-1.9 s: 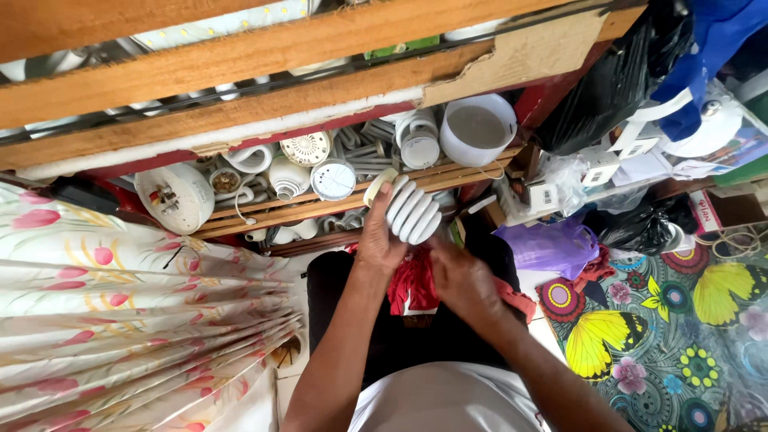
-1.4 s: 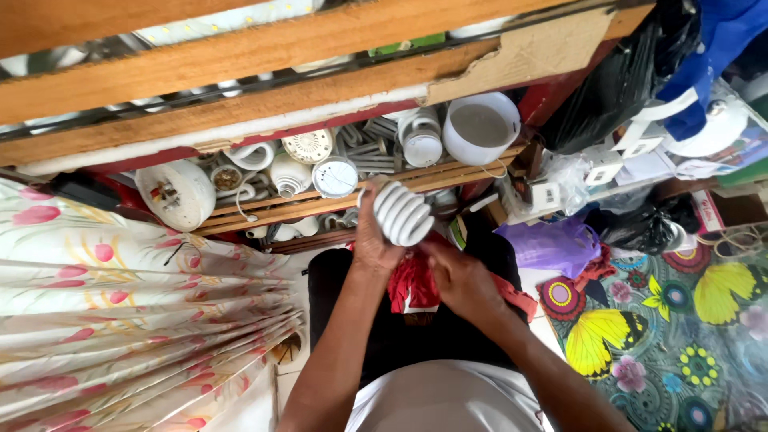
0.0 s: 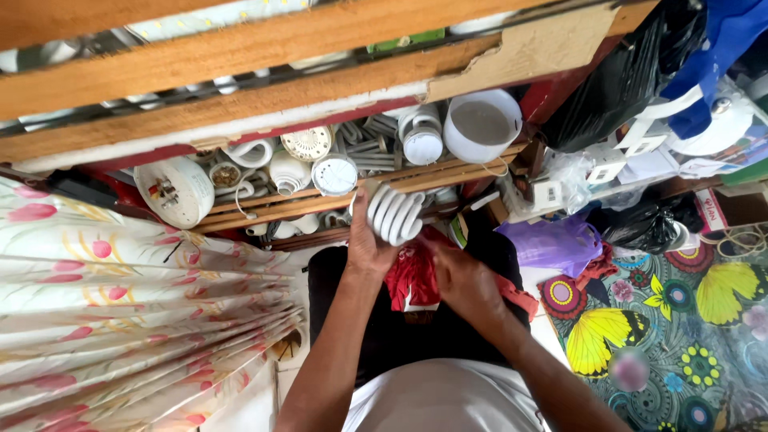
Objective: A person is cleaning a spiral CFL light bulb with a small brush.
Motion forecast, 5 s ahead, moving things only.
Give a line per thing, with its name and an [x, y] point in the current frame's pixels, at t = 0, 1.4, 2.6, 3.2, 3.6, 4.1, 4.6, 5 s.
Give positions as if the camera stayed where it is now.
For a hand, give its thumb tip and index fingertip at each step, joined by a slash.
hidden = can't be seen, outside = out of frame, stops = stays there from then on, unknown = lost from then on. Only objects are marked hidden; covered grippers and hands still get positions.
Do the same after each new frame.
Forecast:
white spiral CFL bulb: [392, 215] [399, 209] [416, 217] stops
left hand: [361, 171]/[383, 198] [382, 174]/[404, 179] [402, 182]/[413, 188] [403, 176]/[408, 201] [403, 183]/[414, 182] [407, 173]/[412, 197] [406, 174]/[410, 202] [397, 175]/[405, 194]
right hand: [434, 258]/[433, 257] [447, 253]/[444, 237] [452, 251]/[445, 235] [447, 247]/[442, 228] [453, 250]/[445, 224] [434, 260]/[428, 253] [445, 246]/[445, 249] [449, 243]/[449, 230]

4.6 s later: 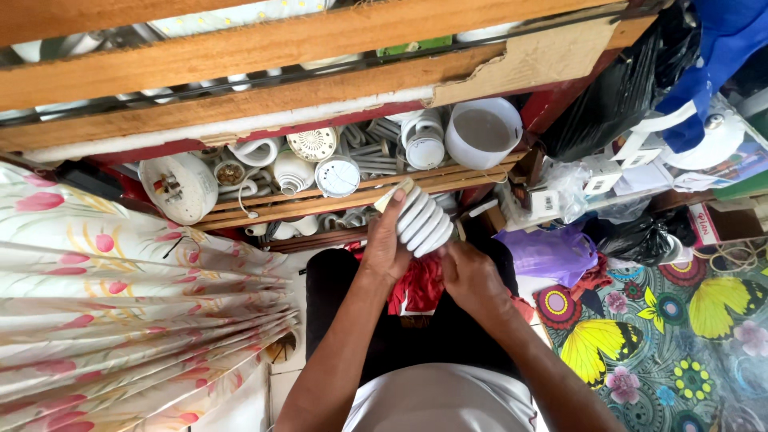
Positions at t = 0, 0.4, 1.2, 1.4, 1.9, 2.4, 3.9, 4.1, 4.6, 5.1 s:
white spiral CFL bulb: [420, 221] [417, 220] [416, 217] [414, 221] [414, 221] [412, 219] [412, 245] [418, 246] [415, 250] [409, 251]
left hand: [410, 176]/[412, 204] [401, 177]/[408, 197] [402, 177]/[405, 206] [402, 179]/[408, 207] [402, 178]/[409, 203] [400, 181]/[400, 211] [423, 194]/[418, 223] [428, 197]/[427, 220] [417, 194]/[413, 220] [412, 202]/[410, 231]
right hand: [444, 250]/[444, 253] [448, 248]/[448, 235] [430, 260]/[426, 251] [430, 264]/[427, 262] [441, 257]/[439, 246] [435, 260]/[434, 252] [465, 227]/[462, 228] [455, 232]/[454, 231] [453, 234]/[451, 235] [461, 231]/[459, 234]

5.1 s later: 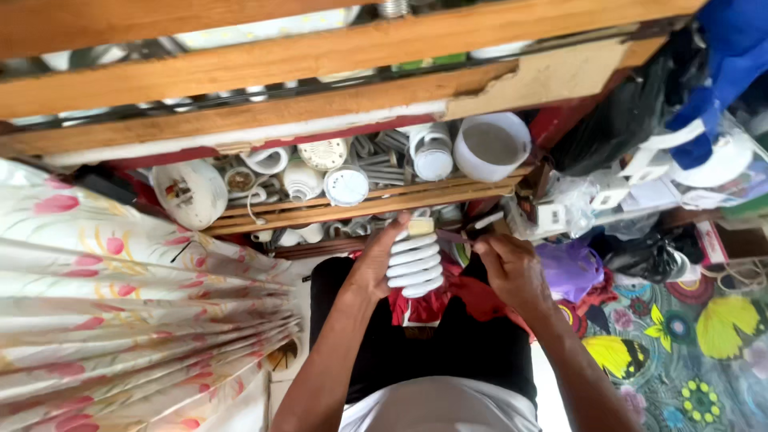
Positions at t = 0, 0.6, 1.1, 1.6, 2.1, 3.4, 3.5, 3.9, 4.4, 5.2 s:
small pink toothbrush: [456, 238] [455, 245] [455, 246] [439, 253] [428, 267] [453, 248] [443, 252] [432, 251] [441, 250] [456, 247]
left hand: [419, 211]/[417, 239] [420, 207]/[431, 235] [426, 212]/[423, 243] [424, 216]/[441, 234] [423, 220]/[437, 236] [415, 208]/[404, 244] [414, 207]/[412, 242] [427, 221]/[414, 248] [420, 213]/[410, 246] [424, 222]/[424, 245]
right hand: [468, 240]/[465, 242] [471, 243]/[466, 248] [470, 246]/[466, 249] [456, 252]/[458, 255] [454, 258]/[455, 263] [466, 249]/[463, 250] [461, 246]/[460, 249] [453, 248]/[455, 248] [462, 250]/[459, 255] [468, 250]/[467, 250]

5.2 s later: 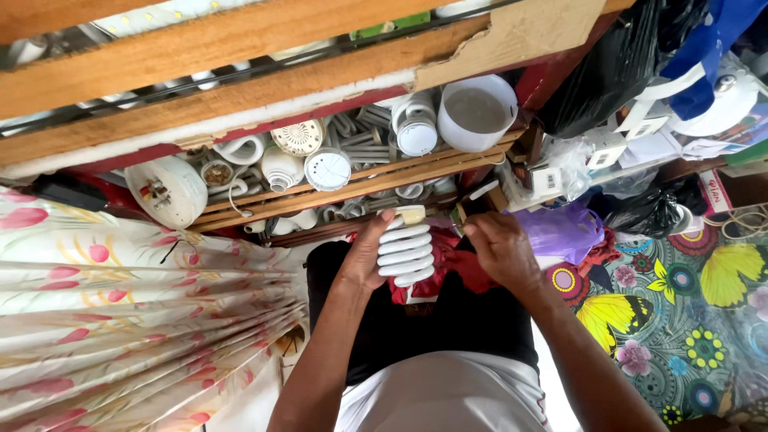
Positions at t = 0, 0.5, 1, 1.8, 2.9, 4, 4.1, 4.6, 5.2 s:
white spiral CFL bulb: [406, 248] [411, 251] [413, 250] [413, 250] [395, 216] [386, 207] [390, 209] [397, 214] [389, 217]
small pink toothbrush: [446, 226] [438, 230] [422, 234] [442, 220] [439, 223] [433, 237] [435, 233] [423, 227] [400, 227]
left hand: [405, 204]/[408, 228] [414, 207]/[420, 227] [412, 200]/[415, 228] [411, 213]/[429, 230] [368, 186]/[394, 189] [351, 193]/[378, 180] [355, 194]/[378, 182] [368, 187]/[391, 183] [367, 193]/[387, 189]
right hand: [458, 228]/[458, 228] [451, 231]/[449, 233] [444, 231]/[442, 232] [459, 223]/[456, 226] [473, 241]/[463, 223] [467, 271]/[460, 240] [467, 266]/[457, 236] [443, 244]/[436, 232] [431, 247]/[425, 244]

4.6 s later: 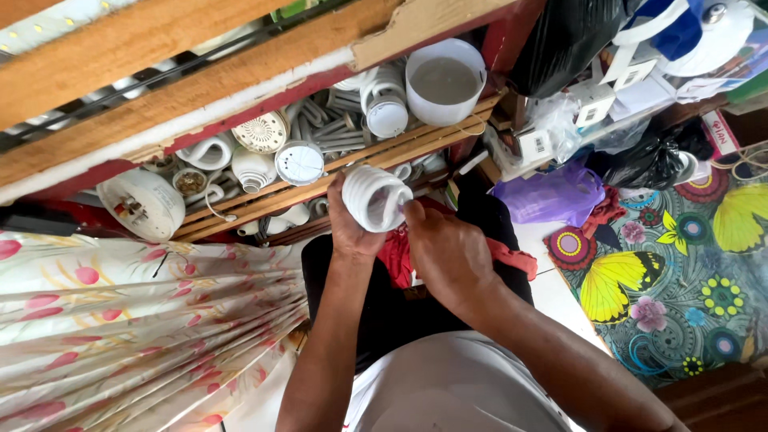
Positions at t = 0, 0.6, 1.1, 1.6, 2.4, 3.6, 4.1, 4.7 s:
small pink toothbrush: [400, 209] [378, 211] [385, 209] [392, 208] [404, 200] hidden [395, 199] [431, 203]
left hand: [343, 174]/[366, 167] [343, 181]/[364, 174] [354, 176]/[374, 171] [356, 178]/[376, 171] [356, 166]/[375, 158] [366, 167]/[381, 170] [367, 160]/[381, 165] [368, 168]/[378, 175]
right hand: [422, 224]/[413, 212] [412, 228]/[405, 226] [426, 224]/[418, 208] [425, 226]/[418, 218] [424, 216]/[422, 209] [429, 225]/[422, 223] [428, 226]/[423, 227] [480, 225]/[471, 215]

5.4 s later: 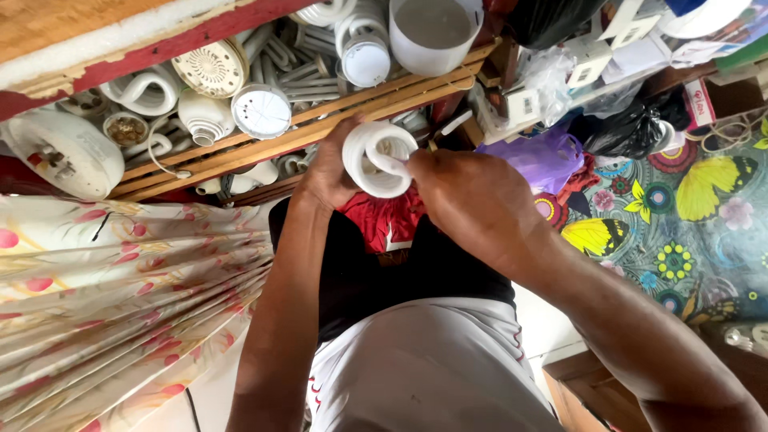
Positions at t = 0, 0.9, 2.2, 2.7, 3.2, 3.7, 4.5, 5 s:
white spiral CFL bulb: [379, 158] [368, 171] [369, 171] [354, 158] [360, 164] [358, 161] [354, 162] [362, 154]
small pink toothbrush: [396, 156] hidden [396, 177] [394, 176] hidden hidden [384, 170] [388, 183]
left hand: [363, 118]/[379, 133] [352, 123]/[367, 142] [348, 122]/[370, 136] [310, 119]/[342, 124] [329, 124]/[355, 137] [330, 124]/[357, 136] [325, 118]/[357, 130] [327, 112]/[359, 126]
right hand: [436, 177]/[428, 187] [425, 182]/[420, 191] [422, 183]/[418, 183] [402, 186]/[392, 172] [402, 186]/[394, 180] [402, 193]/[396, 190] [412, 188]/[404, 187] [401, 187]/[400, 186]

